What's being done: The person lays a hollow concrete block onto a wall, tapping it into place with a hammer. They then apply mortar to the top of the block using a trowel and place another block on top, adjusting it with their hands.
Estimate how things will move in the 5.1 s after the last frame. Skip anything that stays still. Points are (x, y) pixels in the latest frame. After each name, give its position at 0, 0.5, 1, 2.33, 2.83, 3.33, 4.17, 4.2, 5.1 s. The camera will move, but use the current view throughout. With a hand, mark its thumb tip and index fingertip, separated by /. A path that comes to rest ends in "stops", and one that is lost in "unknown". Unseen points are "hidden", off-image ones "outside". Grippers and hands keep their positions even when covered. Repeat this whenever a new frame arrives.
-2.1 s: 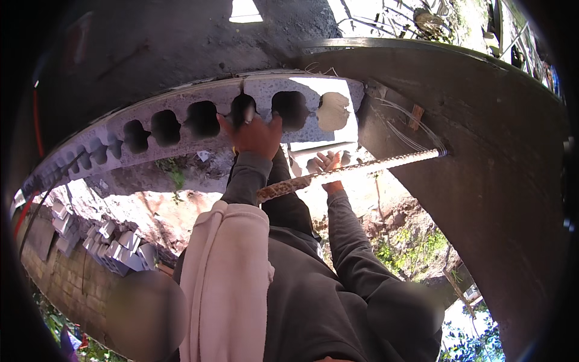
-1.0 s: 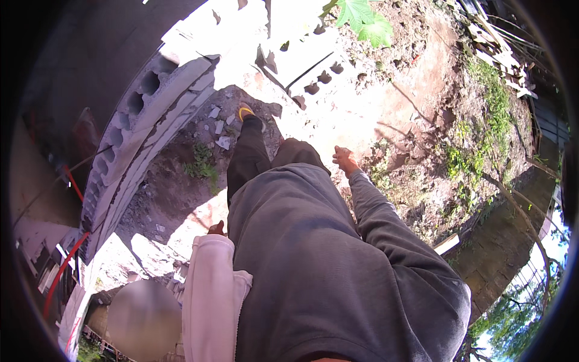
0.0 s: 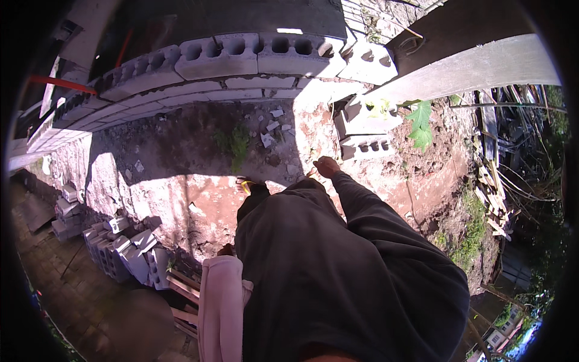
claw hammer with blue and white handle: hidden hidden hidden (228, 177) (280, 239) (312, 208) (393, 101) (394, 96) (408, 120)
left hand: (233, 242)/(228, 239) (150, 291)/(153, 270) (55, 217)/(52, 210) (49, 240)/(45, 215) unknown
right hand: (312, 163)/(318, 167) (240, 132)/(245, 130) (127, 29)/(131, 31) (218, 193)/(232, 197) (267, 242)/(270, 247) (298, 215)/(302, 222) (392, 103)/(385, 110) (394, 99)/(387, 105) (392, 126)/(397, 122)

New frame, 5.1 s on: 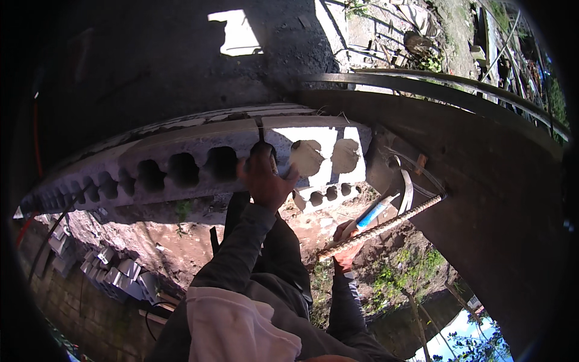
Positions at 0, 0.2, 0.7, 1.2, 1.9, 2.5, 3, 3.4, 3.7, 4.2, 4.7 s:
claw hammer with blue and white handle: (364, 224) (351, 212) (351, 200) (347, 196) (344, 201) (320, 223) (318, 222) (317, 217) (302, 217) (311, 220) (324, 203)
left hand: (294, 168)/(269, 145) (294, 167)/(268, 144) (291, 163)/(264, 145) (291, 158)/(267, 143) (292, 158)/(263, 143) (287, 157)/(259, 151) (288, 146)/(262, 149) (290, 152)/(264, 151) (281, 148)/(257, 145) (286, 148)/(261, 148) (289, 152)/(266, 151)
right hand: (338, 233)/(347, 224) (346, 220)/(337, 227) (347, 206)/(338, 213) (330, 219)/(335, 213) (340, 214)/(330, 220) (323, 220)/(314, 222) (325, 220)/(312, 218) (327, 216)/(312, 214) (317, 217)/(310, 211) (320, 218)/(309, 215) (332, 199)/(316, 202)

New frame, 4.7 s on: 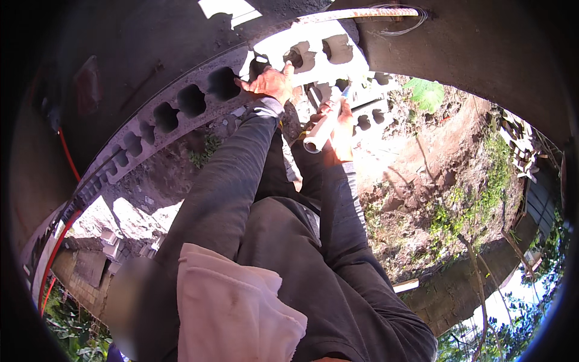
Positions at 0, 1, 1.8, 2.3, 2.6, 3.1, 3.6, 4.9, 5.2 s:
claw hammer with blue and white handle: (337, 104) (340, 113) (346, 87) (338, 81) (330, 79) (354, 85) (346, 87) (371, 91) (364, 89)
left hand: (288, 63)/(270, 74) (291, 62)/(265, 63) (291, 65)/(266, 66) (291, 64)/(269, 64) (290, 65)/(269, 69) (292, 62)/(276, 73) (292, 63)/(277, 70) (284, 65)/(268, 75) (288, 64)/(270, 76)
right hand: (345, 99)/(329, 104) (333, 127)/(338, 130) (339, 95)/(346, 96) (333, 91)/(341, 92) (326, 90)/(338, 90) (343, 101)/(352, 94) (338, 99)/(352, 97) (361, 102)/(369, 106) (356, 98)/(364, 98)

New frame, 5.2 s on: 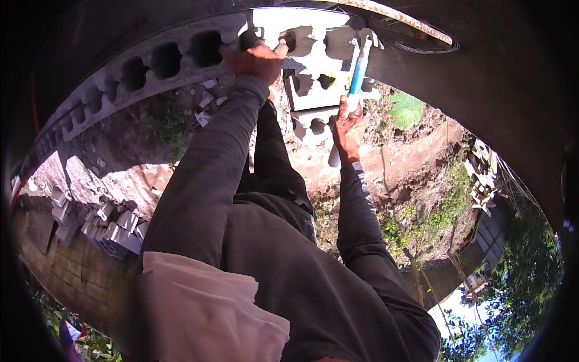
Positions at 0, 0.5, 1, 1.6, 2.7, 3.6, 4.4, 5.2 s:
claw hammer with blue and white handle: (354, 93) (356, 129) (355, 116) (357, 112) (352, 115) (348, 118) (344, 108) (348, 109)
left hand: (284, 45)/(260, 52) (287, 46)/(266, 55) (286, 49)/(257, 32) stops
right hand: (343, 99)/(350, 102) (347, 135)/(345, 140) (348, 123)/(350, 131) (348, 116)/(349, 123) (343, 124)/(349, 131) (341, 123)/(346, 129) (339, 111)/(341, 123) (341, 127)/(339, 142)

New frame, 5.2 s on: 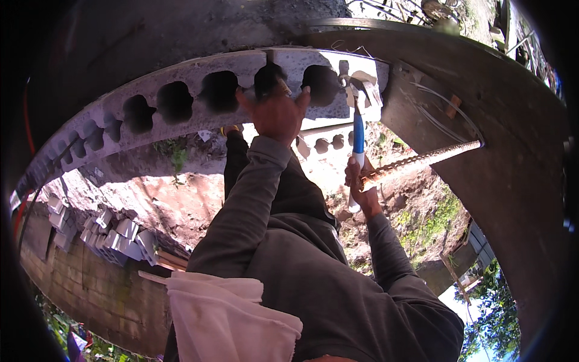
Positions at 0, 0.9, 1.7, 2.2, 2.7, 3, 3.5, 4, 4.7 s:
claw hammer with blue and white handle: (359, 149) (361, 153) (359, 153) (371, 143) (333, 45) (324, 18) (326, 6) (311, 30) (321, 16)
left hand: (308, 92)/(276, 74) (380, 65)/(371, 59) (366, 33)/(358, 34) (276, 134)/(277, 148) (266, 100)/(295, 96) (271, 97)/(298, 97) (278, 98)/(299, 94) stops
right hand: (351, 168)/(348, 181) (355, 163)/(354, 169) (354, 161)/(356, 168) (366, 155)/(363, 159) (345, 54)/(334, 36) (334, 15)/(317, 10) (332, 34)/(330, 16) (300, 31)/(302, 20) (305, 21)/(304, 9)

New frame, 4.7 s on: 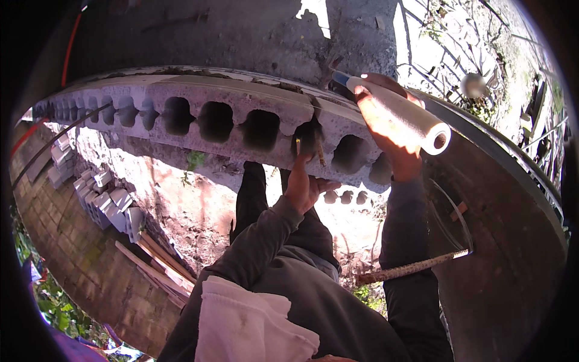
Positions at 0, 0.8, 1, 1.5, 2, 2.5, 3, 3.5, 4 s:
claw hammer with blue and white handle: (375, 98) (374, 105) (362, 107) (359, 112) (378, 104) (381, 140) (360, 212) (331, 250) (325, 252)
left hand: (308, 151)/(327, 150) (309, 151)/(327, 150) (309, 150)/(328, 149) (308, 151)/(326, 150) (308, 151)/(326, 149) (306, 148)/(326, 149) (305, 144)/(326, 150) (306, 139)/(325, 143) (309, 162)/(316, 163)
right hand: (360, 98)/(363, 85) (358, 100)/(365, 92) (351, 107)/(355, 98) (352, 114)/(356, 103) (360, 107)/(365, 97) (365, 144)/(375, 131) (332, 231)/(342, 226) (304, 269)/(322, 263) (303, 267)/(315, 259)

